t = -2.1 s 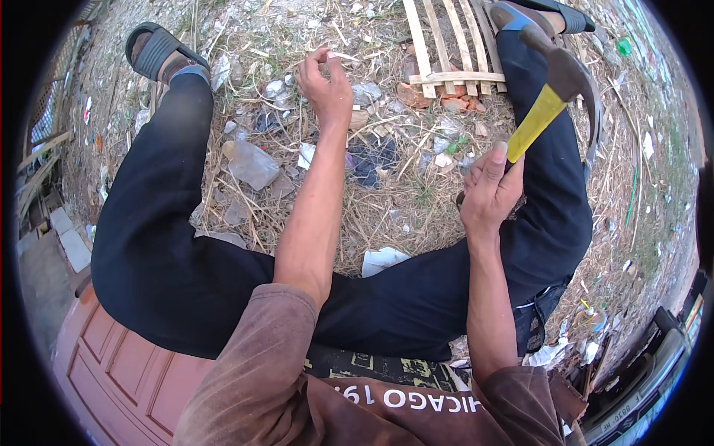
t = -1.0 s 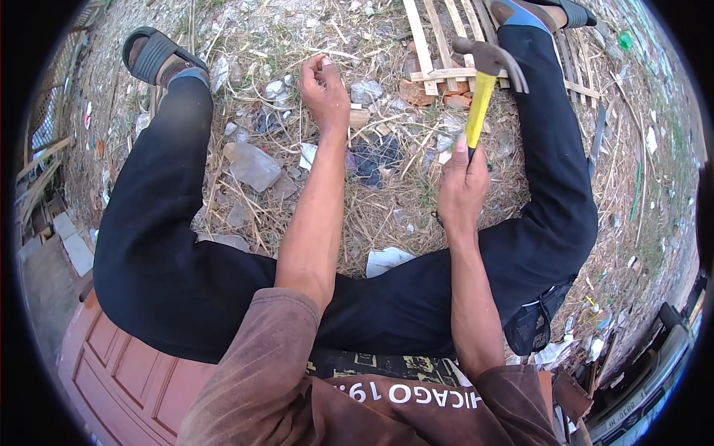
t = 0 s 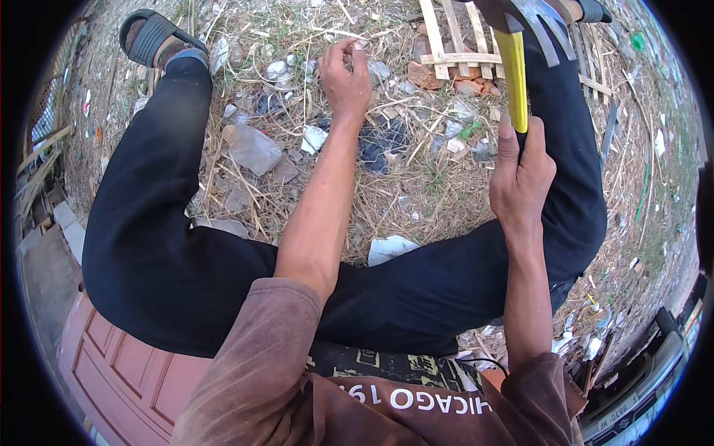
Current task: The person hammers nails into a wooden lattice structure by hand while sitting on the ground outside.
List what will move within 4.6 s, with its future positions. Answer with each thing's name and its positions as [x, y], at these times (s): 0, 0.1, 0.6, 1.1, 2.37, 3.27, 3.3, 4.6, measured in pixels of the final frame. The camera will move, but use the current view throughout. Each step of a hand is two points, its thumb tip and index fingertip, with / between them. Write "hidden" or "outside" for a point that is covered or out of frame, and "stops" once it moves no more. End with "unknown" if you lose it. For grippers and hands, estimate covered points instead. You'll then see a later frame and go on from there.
yellow-handled claw hammer: [515, 78] [485, 93] [495, 82] [580, 127] [510, 107] [465, 96] [470, 96] [477, 112]
left hand: [360, 50]/[356, 43] [362, 51]/[358, 44] [362, 48]/[360, 43] [363, 53]/[360, 47] [364, 54]/[360, 48] [368, 62]/[370, 53] [370, 60]/[372, 52] [435, 55]/[416, 50]
right hand: [493, 122]/[505, 133] [490, 124]/[502, 133] [488, 119]/[499, 128] [514, 133]/[503, 137] [491, 136]/[500, 141] [478, 130]/[488, 132] [479, 128]/[488, 131] [470, 146]/[466, 156]

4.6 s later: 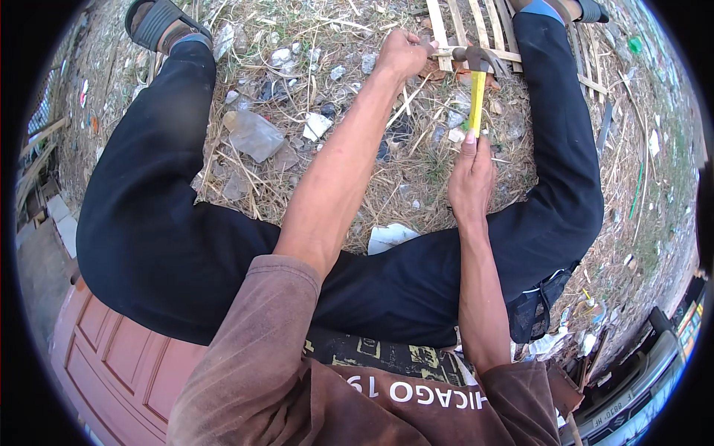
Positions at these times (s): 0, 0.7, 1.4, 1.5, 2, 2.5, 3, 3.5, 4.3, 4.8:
yellow-handled claw hammer: [476, 103] [535, 119] [516, 74] [565, 99] [518, 138] [462, 88] [550, 83] [474, 81] [502, 85] [578, 292]
left hand: [435, 48]/[417, 43] [335, 5]/[326, 3] [301, 3]/[297, 4] [295, 2]/[292, 2] [303, 5]/[300, 4] [302, 5]/[302, 3] [314, 12]/[308, 11] [330, 13]/[326, 12] [392, 31]/[386, 26] [437, 51]/[425, 37]
right hand: [470, 135]/[465, 145] [493, 133]/[489, 138] [482, 112]/[477, 124] [500, 119]/[487, 125] [471, 135]/[468, 134] [447, 118]/[454, 129] [487, 107]/[488, 121] [473, 110]/[481, 118] [487, 120]/[489, 133] [529, 307]/[523, 311]

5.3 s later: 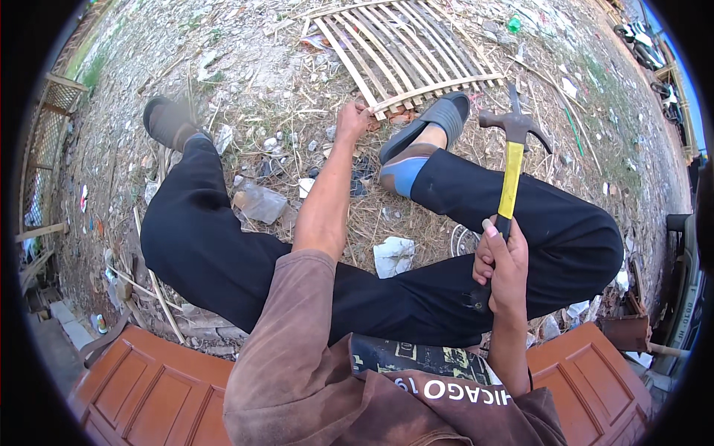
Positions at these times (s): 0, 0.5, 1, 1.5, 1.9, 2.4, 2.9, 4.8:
yellow-handled claw hammer: [510, 187] [493, 182] [481, 170] [478, 165] [471, 162] [467, 161] [472, 159] hidden
wooden slat lattice panel: [399, 50] [423, 30] outside outside outside outside outside outside
left hand: [366, 109]/[357, 108] [369, 59]/[367, 64] outside outside outside outside outside outside
right hand: [487, 220]/[488, 228] [472, 215]/[476, 224] [462, 201]/[467, 210] [461, 197]/[466, 205] [455, 194]/[461, 199] stops

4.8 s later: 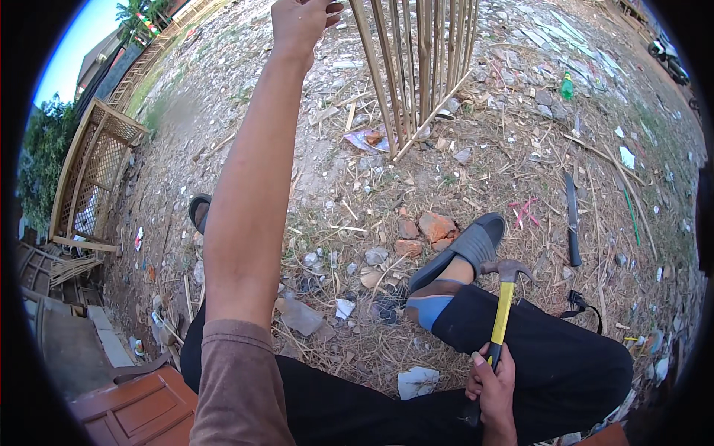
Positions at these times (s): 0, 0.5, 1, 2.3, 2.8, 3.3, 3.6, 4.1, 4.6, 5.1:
yellow-handled claw hammer: hidden [500, 317] [499, 318] [499, 318] [498, 316] [500, 317] [500, 316] [498, 321] [481, 337] [480, 353]
wooden slat lattice panel: [422, 56] [420, 57] [417, 58] [421, 59] [419, 52] [418, 52] [428, 46] [481, 86] [452, 136] [446, 154]
left hand: outside outside outside outside outside outside outside [378, 72]/[385, 50] [360, 205]/[372, 203] [403, 249]/[413, 248]

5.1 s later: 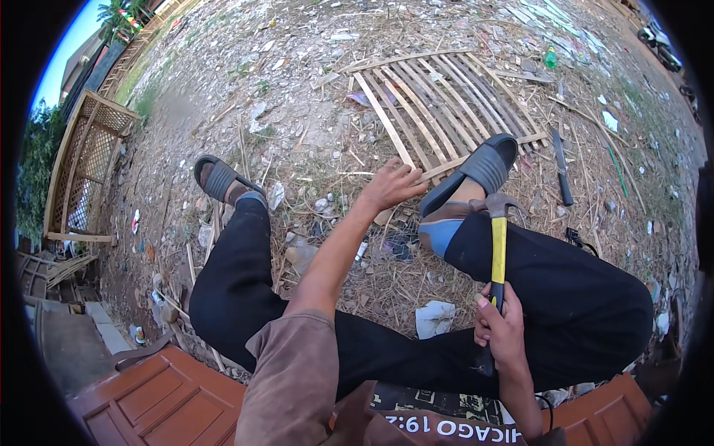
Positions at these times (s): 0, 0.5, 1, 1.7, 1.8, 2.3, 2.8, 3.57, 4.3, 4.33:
yellow-handled claw hammer: [499, 259] [491, 271] [493, 265] [480, 126] [465, 105] [450, 98] [413, 71] [460, 102] [436, 145] [437, 144]
wooden slat lattice panel: [441, 109] [429, 104] stops
left hand: [409, 189]/[419, 187] [404, 180]/[417, 177] [401, 171]/[411, 165] [265, 77]/[265, 69] [221, 82]/[229, 71] [237, 272]/[227, 273] [219, 314]/[214, 309] [251, 259]/[252, 258] [245, 258]/[242, 252] [242, 255]/[239, 249]
right hand: [479, 299]/[484, 297] [473, 307]/[479, 305] [473, 301]/[480, 299] [476, 154]/[474, 155] [463, 134]/[460, 137] [457, 94]/[451, 103] [437, 94]/[433, 88] [484, 132]/[482, 126] [450, 177]/[452, 174] [449, 177]/[451, 174]

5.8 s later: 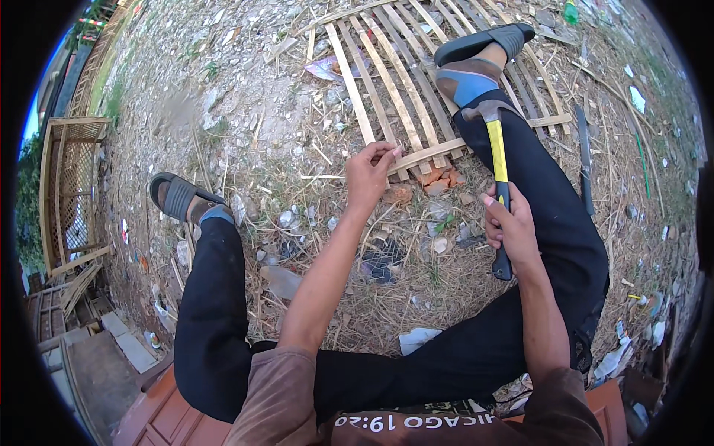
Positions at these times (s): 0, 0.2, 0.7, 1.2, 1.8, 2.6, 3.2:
yellow-handled claw hammer: [499, 163] [492, 166] [471, 177] [452, 187] [451, 182] [446, 182] [432, 182]

